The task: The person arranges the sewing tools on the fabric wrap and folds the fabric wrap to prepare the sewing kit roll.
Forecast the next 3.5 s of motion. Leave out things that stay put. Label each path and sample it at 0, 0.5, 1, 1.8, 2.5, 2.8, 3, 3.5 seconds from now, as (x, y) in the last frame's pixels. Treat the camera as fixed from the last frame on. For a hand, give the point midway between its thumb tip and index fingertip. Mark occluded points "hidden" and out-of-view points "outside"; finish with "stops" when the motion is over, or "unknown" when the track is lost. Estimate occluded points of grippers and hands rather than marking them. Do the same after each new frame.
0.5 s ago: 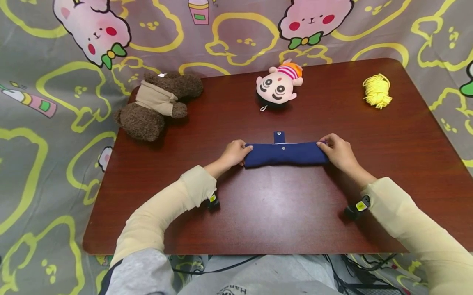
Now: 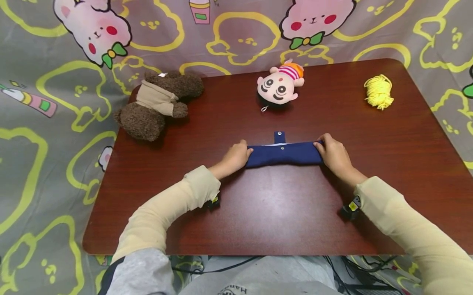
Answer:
left hand: (249, 149) (251, 148) (254, 144) (280, 133) (283, 146) (283, 148) (284, 153) (283, 156)
right hand: (318, 141) (311, 140) (287, 154) stops

